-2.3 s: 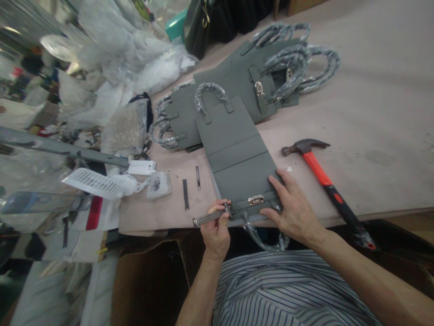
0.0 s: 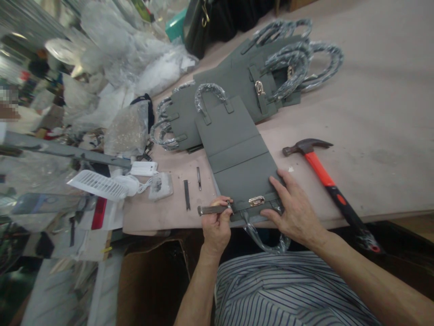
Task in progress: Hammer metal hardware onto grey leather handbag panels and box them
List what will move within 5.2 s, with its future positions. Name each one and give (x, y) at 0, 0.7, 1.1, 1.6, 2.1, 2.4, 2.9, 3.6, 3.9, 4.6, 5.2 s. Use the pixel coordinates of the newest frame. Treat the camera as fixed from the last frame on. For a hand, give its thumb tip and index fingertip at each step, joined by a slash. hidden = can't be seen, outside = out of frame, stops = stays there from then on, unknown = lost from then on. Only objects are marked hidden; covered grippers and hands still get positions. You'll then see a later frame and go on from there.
claw hammer with orange and black handle: (328, 184) (328, 184) (328, 184) (328, 184) (328, 184) (328, 184) (328, 184) (328, 184) (328, 184) (330, 189) (338, 187)
two-pronged metal punch: (214, 209) (220, 209) (221, 214) (219, 211) (213, 207) (213, 208) (211, 211) (218, 202) (220, 212) (223, 210) (228, 210)
right hand: (260, 208)/(270, 177) (261, 208)/(270, 176) (261, 208)/(270, 177) (261, 208)/(270, 178) (262, 207)/(271, 178) (262, 207)/(270, 178) (261, 207)/(271, 178) (261, 207)/(270, 178) (278, 206)/(282, 180) (336, 197)/(333, 193) (326, 191)/(331, 206)

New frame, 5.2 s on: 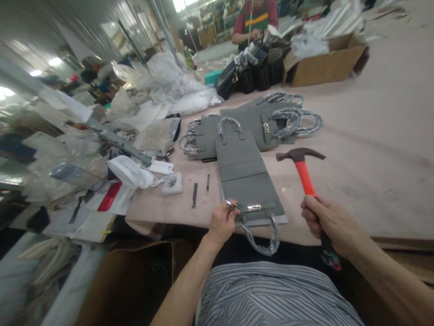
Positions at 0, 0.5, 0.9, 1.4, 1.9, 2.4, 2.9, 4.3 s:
claw hammer with orange and black handle: (311, 196) (341, 181) (355, 182) (313, 205) (321, 203) (324, 210) stops
two-pronged metal punch: (231, 206) (234, 204) (235, 205) (237, 207) (233, 207) (224, 204) (214, 203) (242, 185)
left hand: (236, 209)/(238, 206) (236, 209)/(240, 208) (236, 210)/(239, 208) (237, 210)/(240, 209) (237, 211)/(239, 207) (234, 209)/(236, 207) (228, 206)/(228, 204) (257, 191)/(255, 191)
right hand: (303, 195)/(306, 207) (307, 213)/(316, 219) (304, 211)/(315, 220) (301, 209)/(314, 223) (300, 206)/(302, 201) (277, 209)/(280, 204) (277, 209)/(281, 207) (266, 202)/(265, 206)

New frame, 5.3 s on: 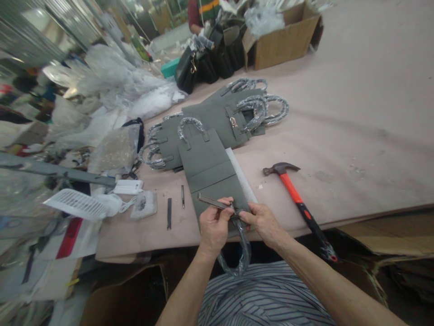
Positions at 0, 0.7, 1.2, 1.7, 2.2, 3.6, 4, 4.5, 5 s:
claw hammer with orange and black handle: (300, 204) (300, 204) (302, 207) (294, 206) (293, 211) hidden (317, 211) (298, 202) (298, 202)
two-pronged metal punch: (216, 203) (228, 210) (236, 221) (237, 226) (235, 231) (233, 233) (232, 237) (227, 228) (154, 206)
left hand: (230, 206)/(230, 204) (234, 210)/(236, 207) (239, 214)/(240, 213) (239, 214)/(239, 212) (239, 215)/(241, 212) (240, 216)/(244, 215) (241, 217)/(244, 216) (242, 217)/(246, 213) (177, 195)/(182, 202)
right hand: (237, 214)/(238, 215) (261, 223)/(253, 222) (302, 210)/(301, 201) (295, 210)/(295, 206) (290, 213)/(291, 208) unknown

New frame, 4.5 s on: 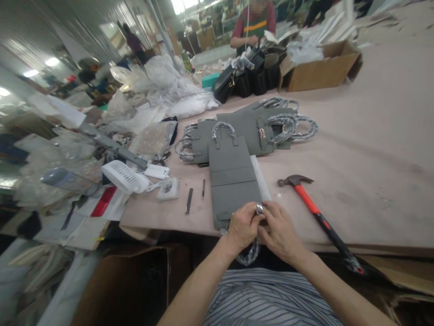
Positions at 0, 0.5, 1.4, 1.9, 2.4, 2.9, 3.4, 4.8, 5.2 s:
two-pronged metal punch: (259, 209) (196, 185) (181, 198) stops
flat dark metal chisel: (189, 201) (189, 201) (189, 201) (189, 201) (189, 201) (189, 201) (191, 195) (209, 204) (216, 210)
left hand: (261, 216)/(264, 213) (204, 184)/(206, 193) (233, 222)/(234, 220) (222, 218)/(229, 221) (215, 225)/(224, 229) (221, 232)/(233, 227) (193, 203)/(194, 200) (214, 206)/(211, 203) (224, 212)/(222, 207)
right hand: (260, 220)/(259, 206) (260, 221)/(257, 206) (258, 215)/(251, 214) (262, 219)/(257, 225) (264, 220)/(253, 223) (267, 224)/(255, 218) (265, 221)/(253, 215) stops

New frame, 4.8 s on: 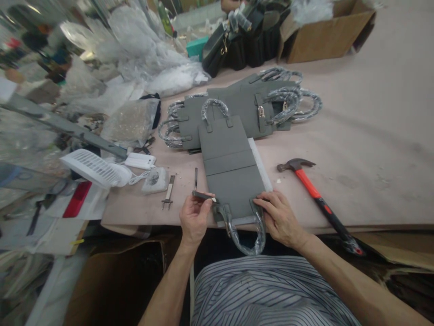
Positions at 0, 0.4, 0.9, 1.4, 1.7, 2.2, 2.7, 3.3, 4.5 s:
flat dark metal chisel: (203, 196) (212, 201) (227, 202) (230, 202) (228, 204) (226, 203) (226, 202) (228, 203) (233, 202)
left hand: (210, 199)/(206, 195) (221, 204)/(218, 199) (232, 205)/(234, 202) (234, 204)/(236, 202) (232, 206)/(234, 203) (235, 201)/(232, 204) (230, 205)/(229, 201) (232, 206)/(231, 201) (236, 204)/(238, 203)

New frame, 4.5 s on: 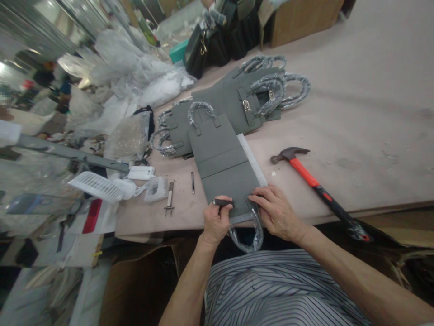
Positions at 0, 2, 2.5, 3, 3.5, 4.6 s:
claw hammer with orange and black handle: (317, 187) hidden (307, 189) (302, 192) stops
flat dark metal chisel: (223, 202) (230, 202) (228, 202) (227, 208) (229, 214) (227, 202)

